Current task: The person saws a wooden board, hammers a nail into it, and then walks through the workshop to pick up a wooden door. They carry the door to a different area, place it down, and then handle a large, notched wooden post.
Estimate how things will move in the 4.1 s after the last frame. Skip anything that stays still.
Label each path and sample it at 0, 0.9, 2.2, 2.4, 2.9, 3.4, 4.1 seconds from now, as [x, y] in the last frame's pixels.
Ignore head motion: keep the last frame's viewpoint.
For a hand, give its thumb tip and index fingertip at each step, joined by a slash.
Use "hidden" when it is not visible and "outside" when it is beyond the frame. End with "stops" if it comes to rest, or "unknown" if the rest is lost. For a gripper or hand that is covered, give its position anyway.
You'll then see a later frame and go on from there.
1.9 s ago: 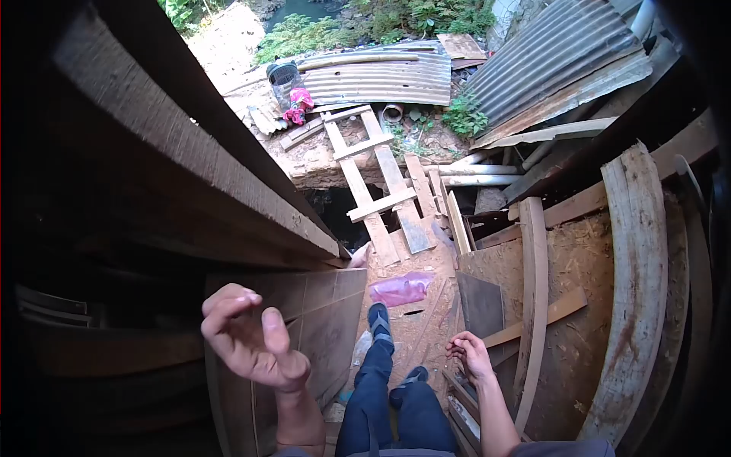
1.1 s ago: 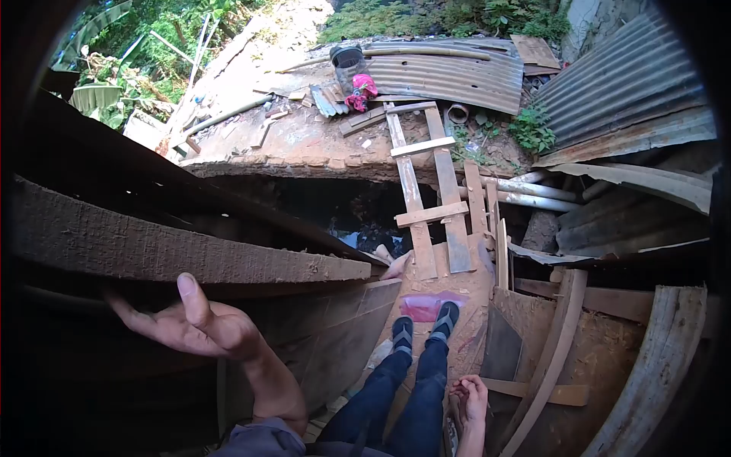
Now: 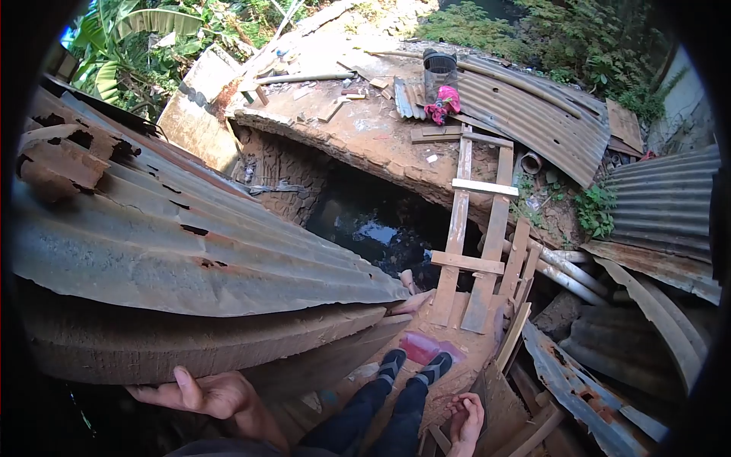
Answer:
left hand: [189, 374]/[121, 360] [169, 368]/[130, 350] [171, 358]/[156, 346] [171, 359]/[155, 348] [175, 357]/[158, 348] [171, 349]/[151, 348] [177, 352]/[159, 342]
right hand: [467, 401]/[463, 398] [467, 394]/[462, 392] [460, 389]/[455, 386] [459, 390]/[454, 386] [459, 388]/[454, 384] [461, 388]/[455, 385] [470, 399]/[464, 396]

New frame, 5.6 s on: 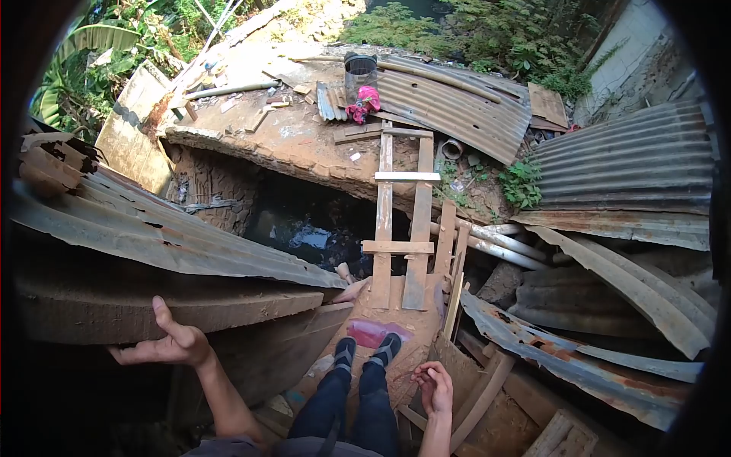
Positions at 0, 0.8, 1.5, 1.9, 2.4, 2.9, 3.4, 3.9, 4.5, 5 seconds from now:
left hand: [150, 299]/[104, 325] [151, 302]/[106, 324] [153, 304]/[108, 325] [155, 305]/[110, 324] [156, 303]/[114, 323] [153, 296]/[114, 321] [163, 297]/[121, 324] [162, 297]/[121, 321] [160, 296]/[117, 321] [154, 301]/[112, 329]
right hand: [431, 370]/[425, 367] [431, 368]/[423, 365] [432, 366]/[424, 363] [437, 363]/[429, 360] [437, 358]/[430, 354] [440, 357]/[432, 353] [434, 357]/[426, 353] [431, 364]/[422, 360] [437, 376]/[428, 372] [434, 365]/[429, 361]

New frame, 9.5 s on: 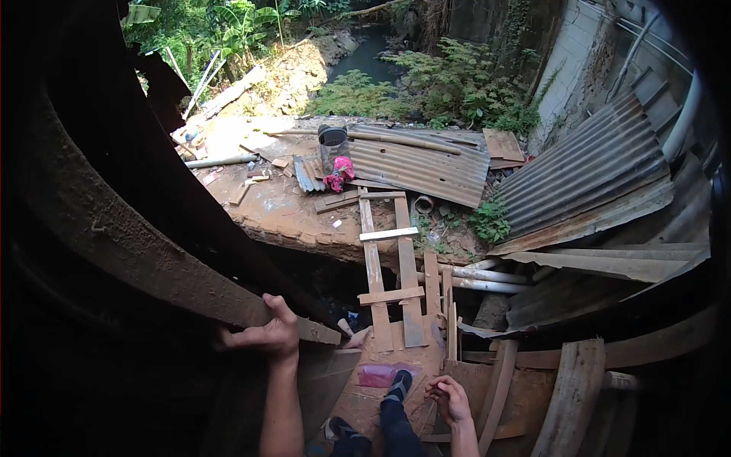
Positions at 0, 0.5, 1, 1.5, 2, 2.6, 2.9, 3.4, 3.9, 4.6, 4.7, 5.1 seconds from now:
left hand: [263, 296]/[212, 314] [264, 297]/[217, 313] [264, 347]/[217, 331] [261, 413]/[267, 413] [252, 430]/[256, 429] [222, 449]/[225, 447] outside outside outside outside outside outside
right hand: [441, 385]/[434, 384] [417, 420]/[411, 418] [413, 445]/[407, 443] [401, 455]/[395, 452] outside outside outside outside outside outside outside outside

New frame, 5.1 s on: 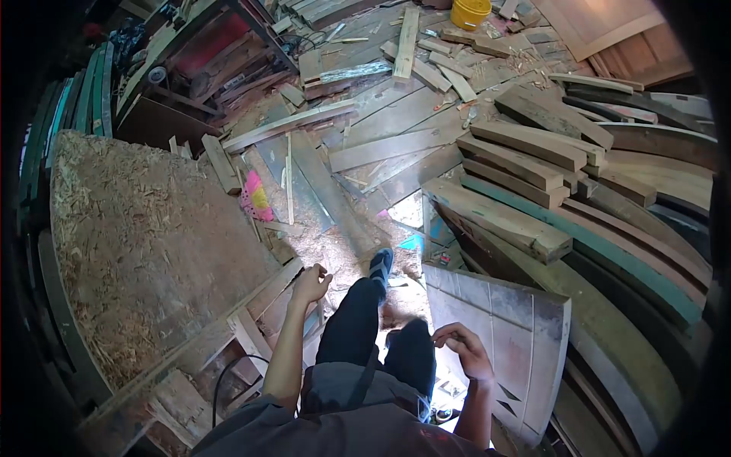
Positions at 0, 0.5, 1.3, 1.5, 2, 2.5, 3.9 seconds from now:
left hand: [331, 276]/[323, 273] [306, 221]/[304, 223] [269, 137]/[274, 144] [280, 89]/[286, 97] [261, 44]/[269, 48] [271, 57]/[277, 65] [256, 63]/[263, 70]
right hand: [447, 342]/[439, 337] [455, 336]/[450, 338] [434, 140]/[428, 142] [427, 89]/[420, 92] [425, 35]/[421, 38] [429, 9]/[429, 15] [422, 25]/[421, 33]

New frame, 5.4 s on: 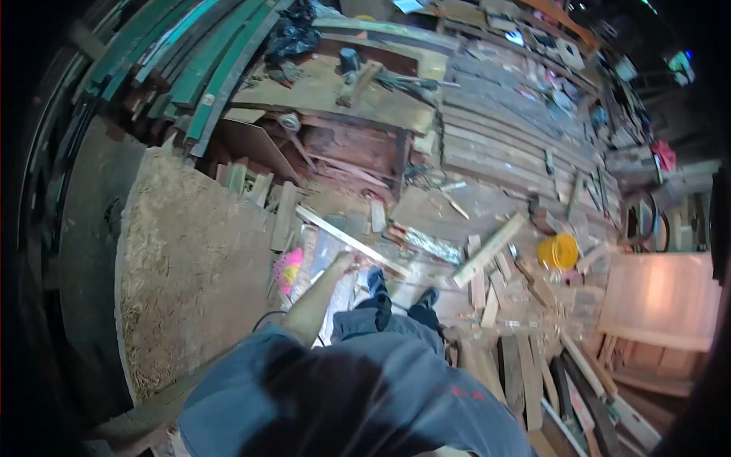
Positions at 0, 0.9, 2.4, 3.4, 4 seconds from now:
left hand: [357, 253]/[362, 257] [413, 319]/[402, 313] [445, 251]/[440, 248] [432, 247]/[440, 239] [436, 234]/[435, 229]
right hand: [445, 332]/[444, 338] [470, 355]/[470, 358] [477, 259]/[477, 261] [478, 247]/[479, 249] [478, 246]/[478, 248]

